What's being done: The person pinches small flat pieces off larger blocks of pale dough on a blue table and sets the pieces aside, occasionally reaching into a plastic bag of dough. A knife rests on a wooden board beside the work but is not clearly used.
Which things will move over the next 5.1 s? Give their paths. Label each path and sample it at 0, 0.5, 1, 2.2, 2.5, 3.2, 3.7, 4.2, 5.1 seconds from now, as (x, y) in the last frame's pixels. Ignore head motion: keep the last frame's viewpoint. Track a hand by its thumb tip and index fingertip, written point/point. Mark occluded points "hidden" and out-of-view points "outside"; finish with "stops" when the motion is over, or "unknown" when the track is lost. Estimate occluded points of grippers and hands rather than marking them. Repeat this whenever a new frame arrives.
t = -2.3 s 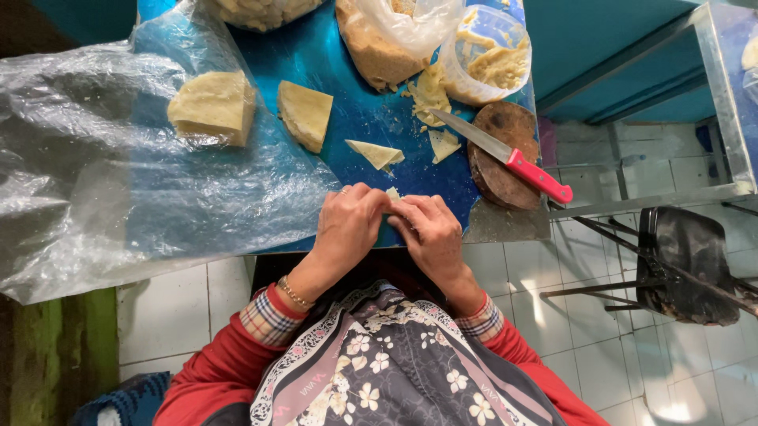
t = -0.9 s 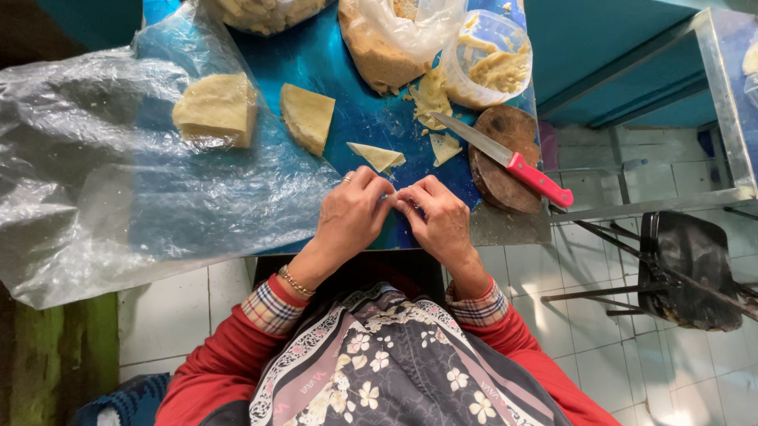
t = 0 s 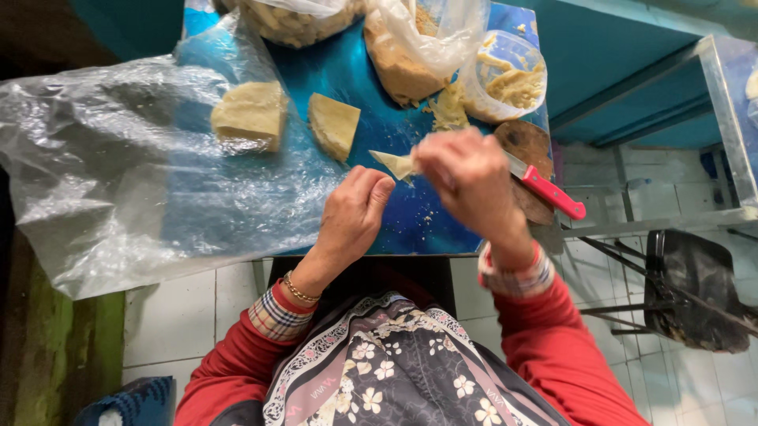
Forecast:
triangular pastry wrapper: (396, 164) (396, 164) (396, 164) (391, 157) (393, 151) (405, 179) (394, 177) (385, 156) (416, 181)
left hand: (391, 184)/(386, 189) (308, 125)/(328, 103) (365, 123)/(387, 122) (371, 168)/(380, 159) (377, 164)/(383, 147) (381, 189)/(382, 189) (376, 208)/(375, 206) (381, 199)/(379, 191) (381, 200)/(384, 191)
right hand: (423, 161)/(424, 156) (427, 31)/(347, 45) (371, 182)/(374, 121) (406, 155)/(407, 152) (409, 148)/(409, 147) (407, 158)/(408, 157) (392, 158)/(397, 146) (409, 168)/(418, 155) (468, 179)/(472, 170)

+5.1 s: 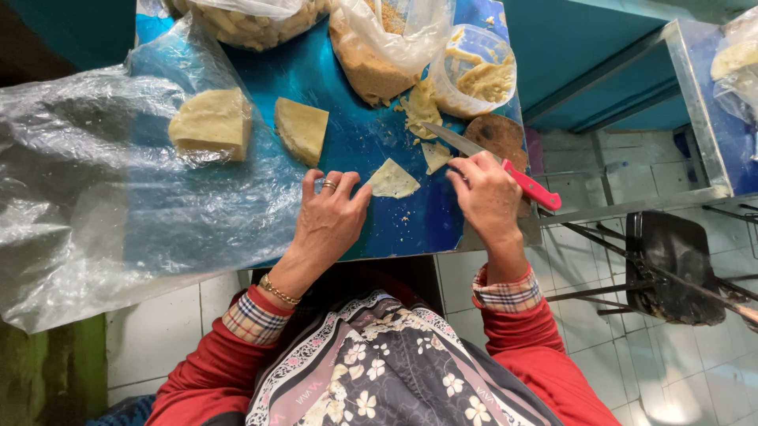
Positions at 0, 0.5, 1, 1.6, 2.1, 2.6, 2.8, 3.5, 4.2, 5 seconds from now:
small pastry wrapper scrap: (435, 156) (446, 167) (446, 175) stops
small plastic spoon: (378, 8) (378, 8) (378, 8) hidden hidden hidden hidden outside (423, 6) (412, 20)
left hand: (361, 201)/(364, 191) (363, 198)/(363, 189) (365, 206)/(367, 196) (372, 207)/(371, 197) (370, 208)/(369, 199) (371, 210)/(371, 203) (372, 212)/(371, 203) (372, 211)/(372, 203) (368, 199)/(370, 190) (362, 190)/(364, 182)
right hand: (447, 174)/(450, 165) (459, 173)/(459, 164) (458, 55)/(453, 44) (399, 27)/(392, 22) (398, 29)/(384, 19) (398, 22)/(397, 20) (405, 51)/(400, 39) outside (433, 9)/(429, 4) (425, 22)/(420, 19)

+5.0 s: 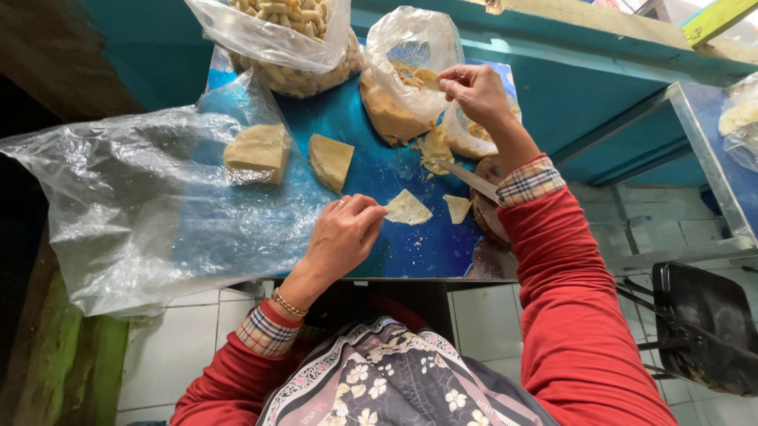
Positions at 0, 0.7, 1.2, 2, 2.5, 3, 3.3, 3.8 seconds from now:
small plastic spoon: (431, 79) (431, 78) (430, 169) (425, 184) (426, 135) (427, 88) stops
left hand: (380, 222)/(381, 214) (388, 230)/(389, 223) (382, 216)/(388, 207) (380, 220)/(380, 217) (389, 222)/(383, 216) (387, 214)/(381, 214) (395, 221)/(392, 214) (394, 221)/(391, 221)
right hand: (442, 82)/(439, 79) (442, 72)/(437, 69) (445, 164)/(444, 159) (444, 185)/(435, 173) (426, 85)/(419, 79) (420, 218)/(425, 215) (410, 222)/(417, 210) (401, 227)/(401, 217)

